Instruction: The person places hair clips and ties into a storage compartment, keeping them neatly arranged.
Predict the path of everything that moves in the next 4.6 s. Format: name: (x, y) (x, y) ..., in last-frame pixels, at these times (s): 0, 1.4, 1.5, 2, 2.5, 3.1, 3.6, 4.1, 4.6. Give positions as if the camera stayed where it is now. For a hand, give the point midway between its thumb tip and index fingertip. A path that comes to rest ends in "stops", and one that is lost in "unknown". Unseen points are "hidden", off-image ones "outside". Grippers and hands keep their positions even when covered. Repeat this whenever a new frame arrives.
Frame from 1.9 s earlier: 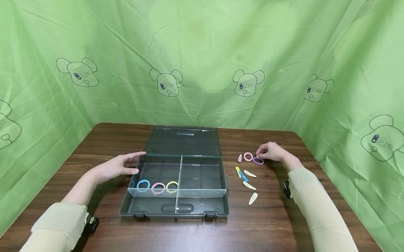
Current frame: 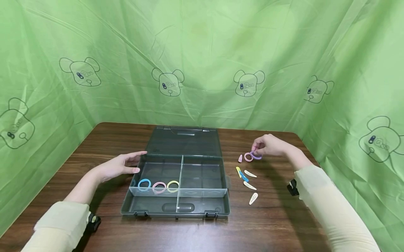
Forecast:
purple hair tie: (256, 155) (212, 143) (207, 143) (183, 144) (164, 147) (153, 156) (154, 165) (154, 172) (151, 174)
right hand: (254, 154) (210, 139) (205, 139) (180, 140) (160, 143) (149, 153) (151, 161) (149, 169) (148, 170)

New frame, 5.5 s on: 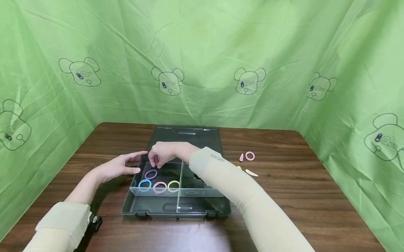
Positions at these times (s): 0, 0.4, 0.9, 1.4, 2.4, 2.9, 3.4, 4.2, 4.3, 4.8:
right hand: (155, 168) (165, 163) (183, 154) (208, 150) (246, 145) (253, 148) (251, 151) (251, 154) stops

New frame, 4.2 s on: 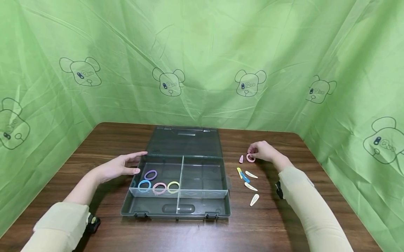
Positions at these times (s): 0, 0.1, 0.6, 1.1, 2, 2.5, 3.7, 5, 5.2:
pink hair tie: (251, 157) (251, 158) (252, 158) (251, 160) (244, 152) (237, 150) (193, 145) (166, 169) (164, 170)
right hand: (251, 156) (251, 156) (251, 157) (249, 157) (242, 151) (234, 147) (190, 141) (161, 166) (159, 168)

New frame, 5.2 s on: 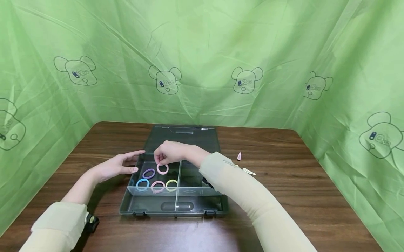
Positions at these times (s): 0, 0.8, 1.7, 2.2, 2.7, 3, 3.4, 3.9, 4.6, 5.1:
right hand: (157, 166) (156, 171) (158, 168) (171, 158) (194, 155) (211, 157) (228, 162) (243, 176) (255, 190) (251, 196)

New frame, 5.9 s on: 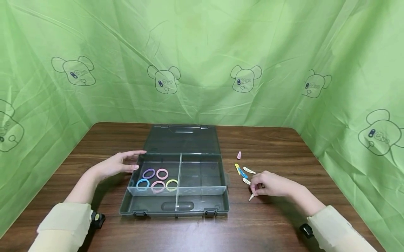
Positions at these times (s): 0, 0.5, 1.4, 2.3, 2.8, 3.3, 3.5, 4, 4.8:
cream snap hair clip: (252, 196) (248, 190) (230, 170) (200, 172) (189, 176) (188, 182) (188, 184) stops
right hand: (254, 197) (252, 191) (233, 172) (203, 173) (192, 177) (190, 183) (190, 185) (190, 186) (195, 180)

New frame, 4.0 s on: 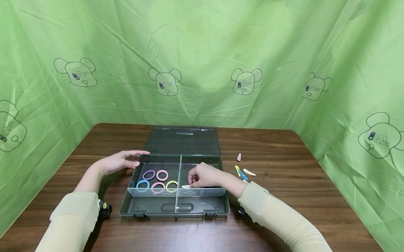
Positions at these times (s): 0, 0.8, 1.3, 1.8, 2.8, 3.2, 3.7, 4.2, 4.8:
right hand: (189, 188) (195, 181) (209, 176) (230, 168) (251, 165) (251, 165) (249, 171) (247, 176) (245, 184)

